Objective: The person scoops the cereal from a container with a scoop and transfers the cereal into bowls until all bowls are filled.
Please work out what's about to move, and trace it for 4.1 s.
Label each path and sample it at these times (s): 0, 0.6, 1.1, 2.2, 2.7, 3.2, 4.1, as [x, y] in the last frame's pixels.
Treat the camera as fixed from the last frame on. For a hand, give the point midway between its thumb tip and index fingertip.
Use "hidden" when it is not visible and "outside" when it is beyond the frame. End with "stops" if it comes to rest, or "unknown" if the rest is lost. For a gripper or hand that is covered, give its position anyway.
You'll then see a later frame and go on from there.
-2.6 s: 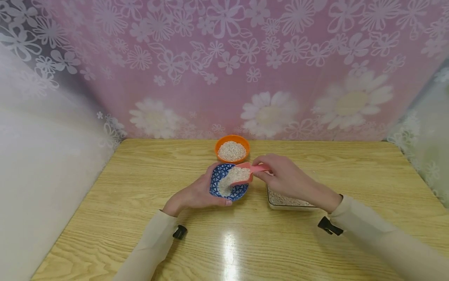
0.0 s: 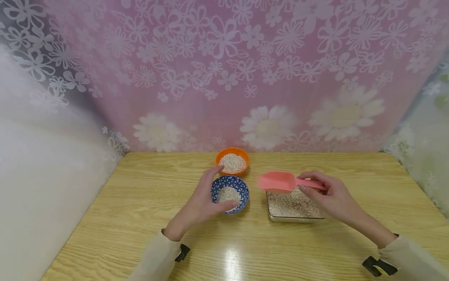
pink plastic scoop: [285, 183] [314, 189] [315, 188] [311, 188] [309, 191] [307, 191] [295, 195]
left hand: [236, 184] [277, 195] [284, 196] [287, 194] stops
right hand: [303, 184] [330, 190] [327, 188] [319, 184] [321, 189] [318, 190] [307, 194]

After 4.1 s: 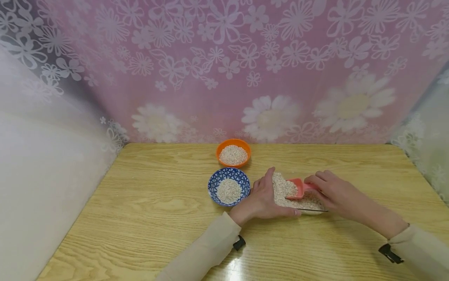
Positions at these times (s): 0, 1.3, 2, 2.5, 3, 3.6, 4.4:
pink plastic scoop: [297, 189] [301, 190] [315, 180] [316, 178] [306, 174] [286, 172] [256, 175]
left hand: [291, 186] [291, 186] [291, 186] [278, 173] [243, 176] [232, 183] [233, 184]
right hand: [311, 188] [314, 190] [332, 184] [334, 181] [324, 178] [303, 176] [273, 176]

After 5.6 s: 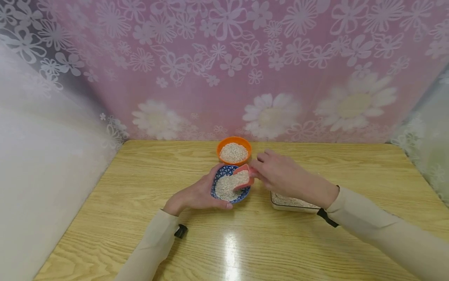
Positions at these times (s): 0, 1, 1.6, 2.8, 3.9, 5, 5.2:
pink plastic scoop: [244, 176] [247, 171] [273, 170] [319, 184] [322, 191] [302, 194] [299, 193]
left hand: [234, 182] [233, 182] [241, 177] [295, 185] stops
right hand: [257, 173] [262, 170] [290, 171] [334, 184] [334, 187] [314, 193] [312, 192]

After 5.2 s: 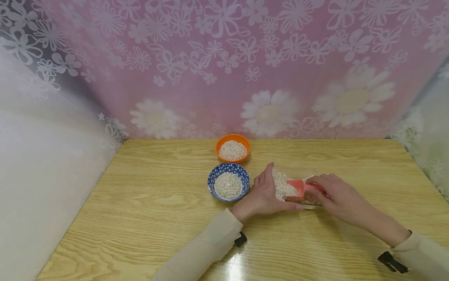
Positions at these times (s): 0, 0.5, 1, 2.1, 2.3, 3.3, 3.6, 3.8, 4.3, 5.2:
pink plastic scoop: [297, 190] [299, 188] [308, 183] [309, 166] [305, 164] [261, 168] [250, 169] [246, 171] [240, 171] [247, 167]
left hand: [291, 182] [291, 181] [291, 181] [268, 169] [253, 169] [232, 180] stops
right hand: [310, 189] [315, 187] [325, 184] [326, 171] [323, 169] [278, 168] [266, 169] [261, 169] [253, 166] [261, 166]

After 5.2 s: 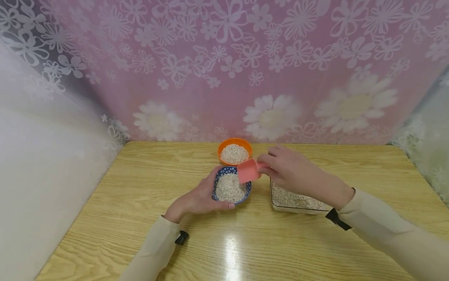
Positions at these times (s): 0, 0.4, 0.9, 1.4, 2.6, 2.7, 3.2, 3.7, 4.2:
pink plastic scoop: [250, 170] [264, 167] [288, 167] [310, 173] [319, 185] [318, 187] [311, 187] [298, 188] [296, 189]
left hand: [234, 183] [234, 179] [248, 174] [270, 179] [292, 184] stops
right hand: [263, 170] [280, 167] [306, 169] [328, 174] [330, 184] [330, 184] [322, 184] [312, 188] [309, 188]

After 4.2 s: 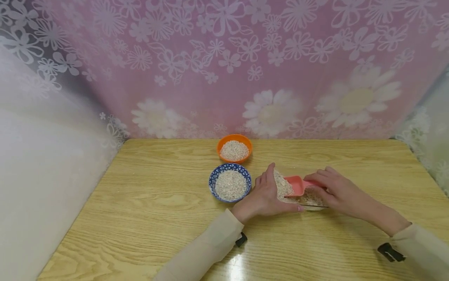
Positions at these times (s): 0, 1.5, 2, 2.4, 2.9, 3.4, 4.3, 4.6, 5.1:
pink plastic scoop: [297, 186] [318, 167] [315, 166] [313, 165] [278, 167] [250, 169] [241, 173] [236, 175] [243, 172]
left hand: [292, 183] [263, 168] [231, 177] [228, 181] stops
right hand: [310, 185] [339, 172] [336, 170] [333, 171] [299, 169] [267, 168] [253, 169] [248, 171] [255, 167]

